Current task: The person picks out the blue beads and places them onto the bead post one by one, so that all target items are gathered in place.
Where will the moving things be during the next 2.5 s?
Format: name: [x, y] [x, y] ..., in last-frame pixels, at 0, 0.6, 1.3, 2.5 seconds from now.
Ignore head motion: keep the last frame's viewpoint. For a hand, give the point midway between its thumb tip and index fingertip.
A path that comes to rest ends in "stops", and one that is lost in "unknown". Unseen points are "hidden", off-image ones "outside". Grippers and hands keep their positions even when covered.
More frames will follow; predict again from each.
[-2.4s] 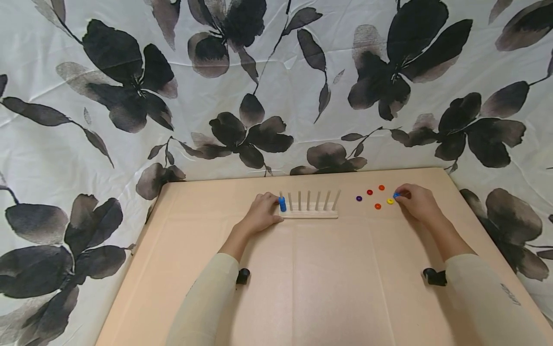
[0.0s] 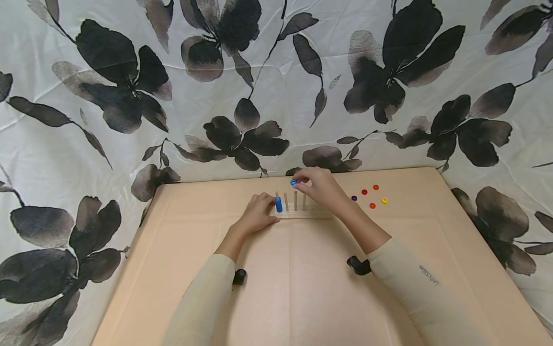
blue bead: [294, 183] [278, 191] [277, 193] [278, 196]
right hand: [291, 183] [275, 192] [275, 194] [284, 188]

